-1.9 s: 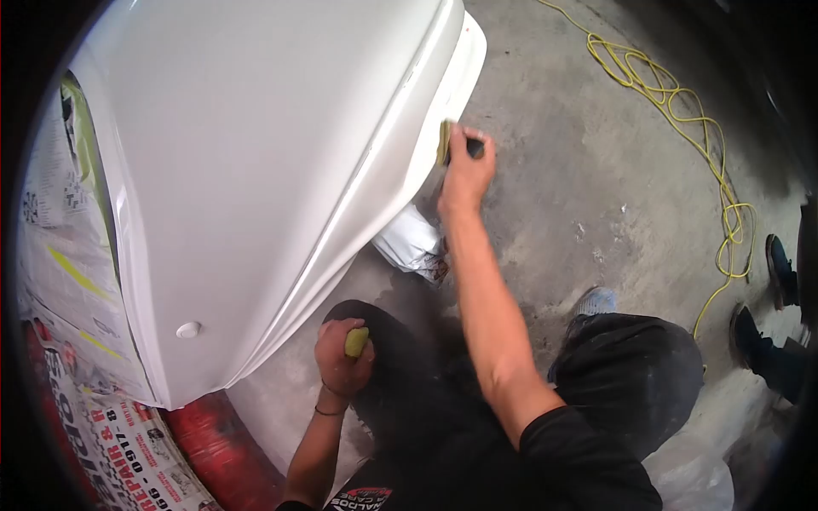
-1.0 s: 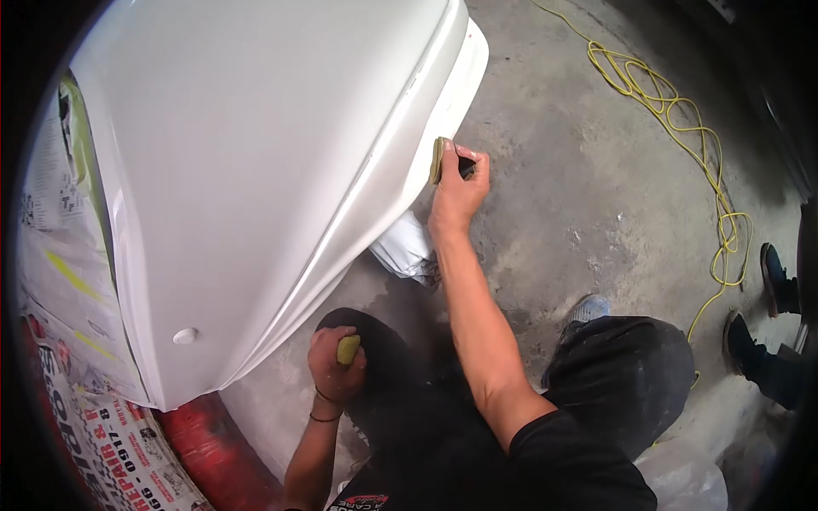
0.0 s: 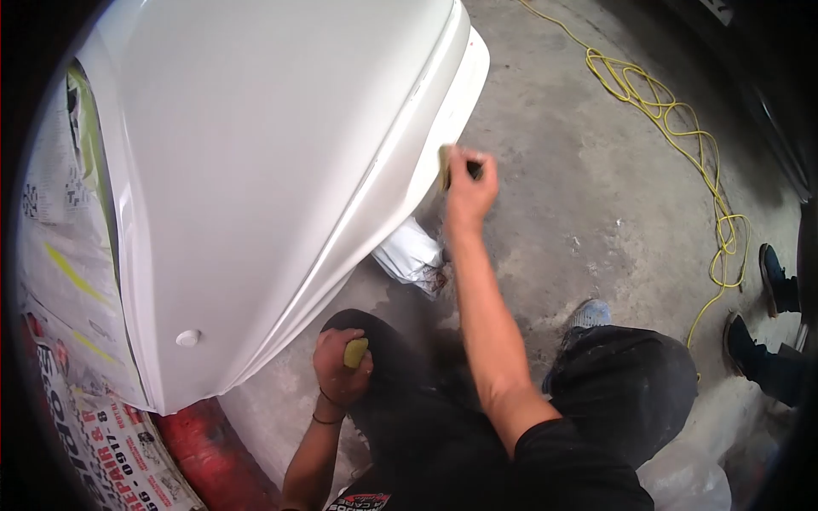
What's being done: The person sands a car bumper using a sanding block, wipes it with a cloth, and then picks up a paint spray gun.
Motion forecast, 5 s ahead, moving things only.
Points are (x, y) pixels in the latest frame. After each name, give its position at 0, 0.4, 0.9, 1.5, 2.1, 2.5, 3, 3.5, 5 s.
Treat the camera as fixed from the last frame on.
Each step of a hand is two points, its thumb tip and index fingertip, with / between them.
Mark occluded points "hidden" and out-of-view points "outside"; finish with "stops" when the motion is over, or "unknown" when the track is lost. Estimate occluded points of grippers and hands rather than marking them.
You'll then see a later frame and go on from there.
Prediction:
yellow sanding block wrapped in black sandpaper: (452, 166) (456, 158) (506, 119) (458, 125) (452, 134) (460, 125) (456, 129) (453, 139) (566, 178)
yellow cloth: (355, 351) (355, 352) (356, 354) (369, 363) (377, 356) (387, 350) (386, 350) (376, 364) (453, 347)
left hand: (361, 351)/(358, 334) (364, 353)/(361, 335) (363, 356)/(360, 337) (376, 364)/(371, 341) (385, 358)/(381, 334) (394, 353)/(392, 328) (394, 352)/(391, 328) (388, 365)/(383, 342) (446, 362)/(433, 335)
right hand: (453, 149)/(457, 157) (457, 143)/(462, 152) (494, 135)/(505, 109) (470, 149)/(434, 122) (464, 147)/(428, 135) (467, 147)/(433, 132) (467, 147)/(431, 138) (467, 150)/(432, 134) (577, 179)/(574, 166)

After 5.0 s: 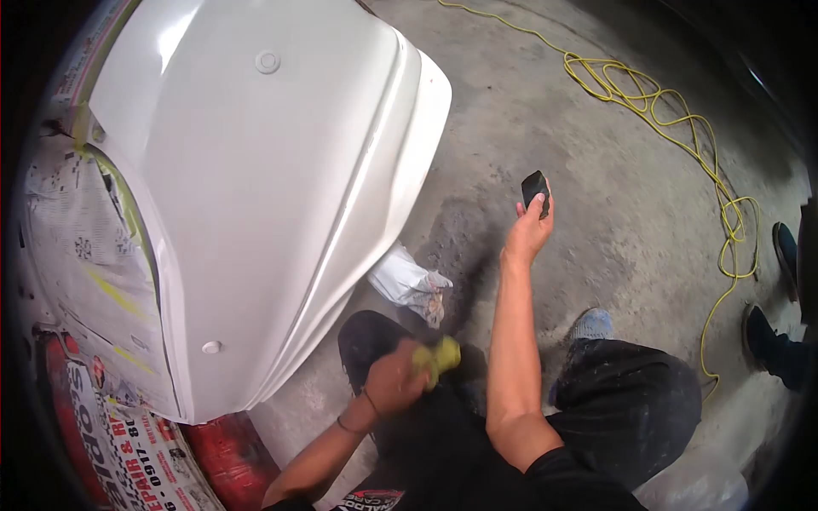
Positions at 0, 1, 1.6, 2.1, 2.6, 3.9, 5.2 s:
yellow sanding block wrapped in black sandpaper: (536, 193) (503, 154) (443, 128) (415, 190) (442, 99) (450, 91) (425, 127)
yellow cloth: (437, 359) (417, 281) (390, 380) (402, 378) (431, 318) (444, 373) (515, 260)
left hand: (430, 373)/(419, 348) (423, 313)/(426, 299) (375, 396)/(372, 381) (392, 395)/(387, 376) (416, 341)/(415, 312) (450, 398)/(432, 356) (619, 272)/(608, 256)
right hand: (544, 193)/(544, 180) (503, 155)/(509, 139) (438, 136)/(453, 114) (416, 196)/(397, 171) (440, 119)/(444, 87) (448, 110)/(441, 76) (447, 152)/(408, 139)

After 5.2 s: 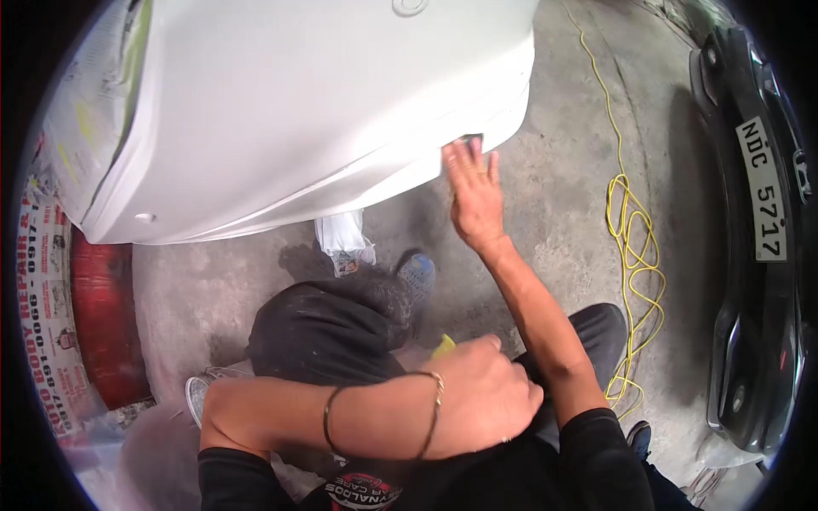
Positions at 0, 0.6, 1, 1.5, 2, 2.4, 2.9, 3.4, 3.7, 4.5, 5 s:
yellow sanding block wrapped in black sandpaper: (469, 148) (573, 166) (567, 148) (518, 128) (528, 117) (536, 114) (533, 117) (523, 125) (527, 124) (514, 131) (515, 126)
yellow cloth: (444, 346) (474, 284) (479, 346) (430, 364) (427, 374) (429, 375) (424, 372) (427, 358) (422, 367) (429, 377) (429, 372)
left hand: (498, 413)/(501, 399) (525, 349)/(531, 328) (488, 404)/(491, 392) (451, 410)/(450, 409) (459, 415)/(462, 413) (460, 415)/(460, 412) (455, 414)/(456, 411) (467, 402)/(469, 392) (460, 409)/(475, 399) (471, 418)/(468, 408) (468, 412)/(462, 406)
right hand: (465, 182)/(446, 146) (582, 161)/(579, 160) (562, 133)/(559, 134) (509, 117)/(516, 127) (519, 103)/(524, 117) (523, 103)/(528, 120) (522, 103)/(526, 119) (515, 110)/(522, 125) (521, 110)/(526, 125) (513, 112)/(518, 129) (511, 107)/(517, 124)

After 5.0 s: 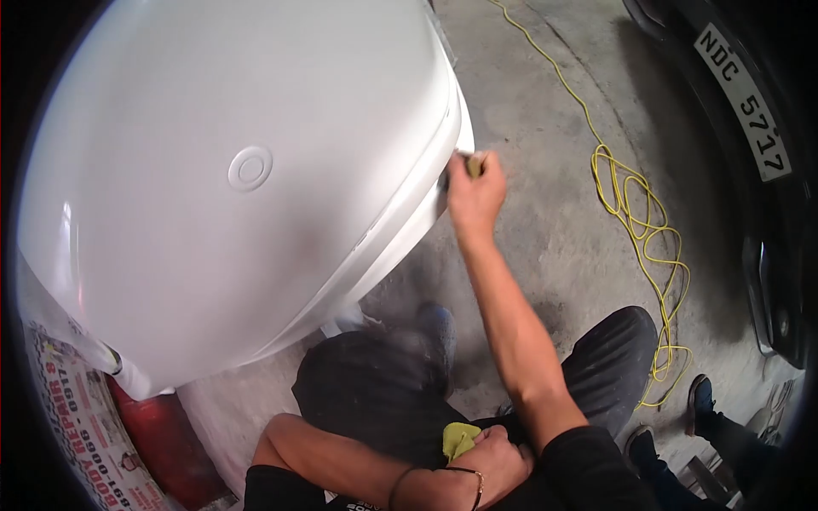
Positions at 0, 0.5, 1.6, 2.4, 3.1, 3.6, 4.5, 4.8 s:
yellow sanding block wrapped in black sandpaper: (465, 167) (479, 139) (474, 148) (472, 153) (475, 145) (514, 125) (493, 148) (480, 137)
left hand: (503, 465)/(498, 459) (503, 468)/(498, 463) (503, 467)/(499, 465) (507, 473)/(497, 474) (500, 472)/(500, 466) (498, 476)/(492, 470) (496, 489)/(505, 474) (499, 484)/(501, 474)
right hand: (453, 149)/(467, 162) (463, 127)/(474, 145) (462, 137)/(473, 147) (458, 151)/(470, 152) (463, 140)/(477, 156) (506, 123)/(511, 113) (497, 148)/(479, 131) (487, 141)/(471, 126)

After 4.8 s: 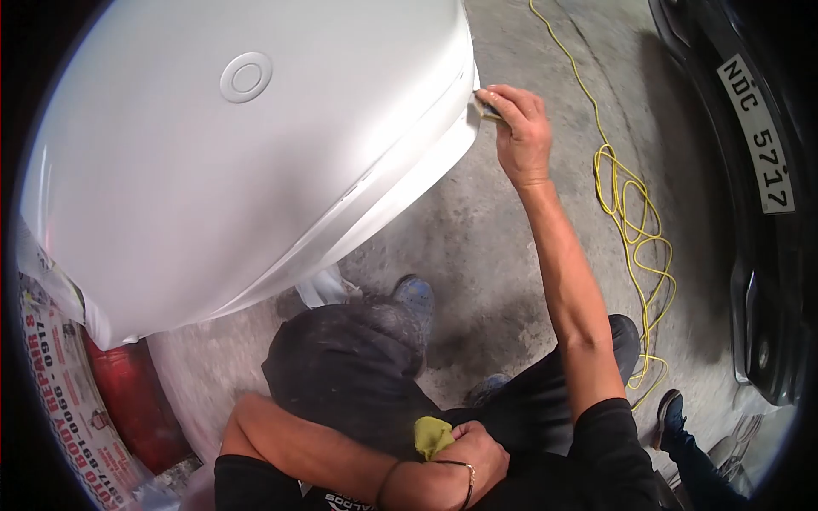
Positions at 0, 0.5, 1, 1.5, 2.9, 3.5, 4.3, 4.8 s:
yellow sanding block wrapped in black sandpaper: (489, 107) (473, 131) (462, 143) (467, 137) (484, 105) (484, 107) (604, 206) (633, 213)
yellow cloth: (432, 436) (427, 439) (432, 440) (433, 438) (427, 433) (441, 428) (488, 184) (477, 86)
left hand: (466, 473)/(469, 462) (473, 468)/(472, 459) (470, 467)/(484, 448) (481, 474)/(475, 467) (480, 466)/(483, 451) (489, 458)/(493, 440) (478, 186)/(492, 163) (484, 137)/(481, 118)
right hand: (496, 113)/(482, 94) (482, 135)/(460, 129) (477, 134)/(461, 125) (481, 133)/(464, 122) (471, 96)/(481, 110) (471, 98)/(480, 114) (602, 200)/(607, 199) (633, 206)/(633, 208)

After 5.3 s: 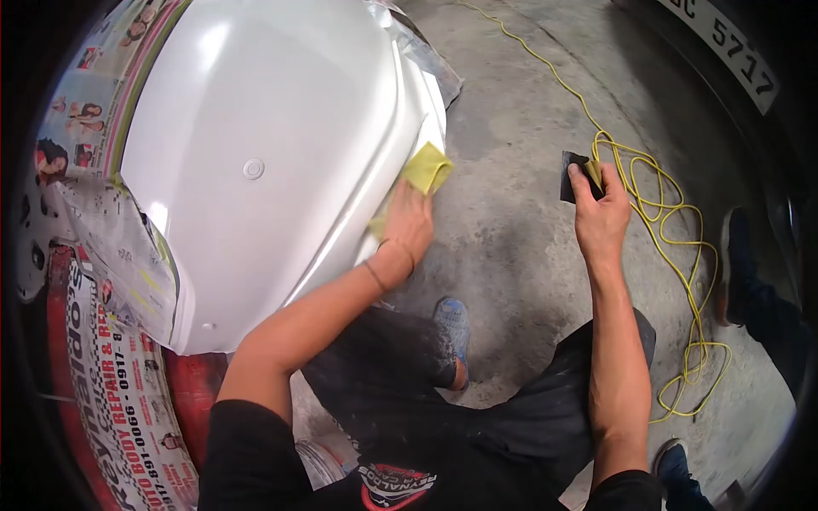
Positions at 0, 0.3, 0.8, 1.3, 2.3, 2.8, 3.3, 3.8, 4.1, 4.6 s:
yellow sanding block wrapped in black sandpaper: (582, 178) (539, 179) (460, 166) (483, 191) (328, 351) (373, 396) (349, 400) (285, 454) (293, 475) (254, 432)
yellow cloth: (421, 176) (435, 129) (380, 244) (431, 134) (388, 406) (359, 468) (391, 443) (381, 448) (331, 454) hidden
left hand: (422, 213)/(422, 187) (446, 157)/(444, 146) (379, 284)/(379, 263) (451, 157)/(446, 147) (385, 417)/(379, 402) (358, 477)/(353, 471) (400, 458)/(405, 451) (378, 463)/(385, 453) (317, 467)/(325, 461) (331, 498)/(341, 492)
right hand: (576, 171)/(582, 173) (532, 175)/(540, 173) (459, 153)/(459, 159) (486, 176)/(489, 184) (321, 354)/(330, 347) (363, 400)/(372, 393) (353, 406)/(348, 401) (282, 449)/(286, 450) (290, 470)/(292, 473) (251, 433)/(256, 429)

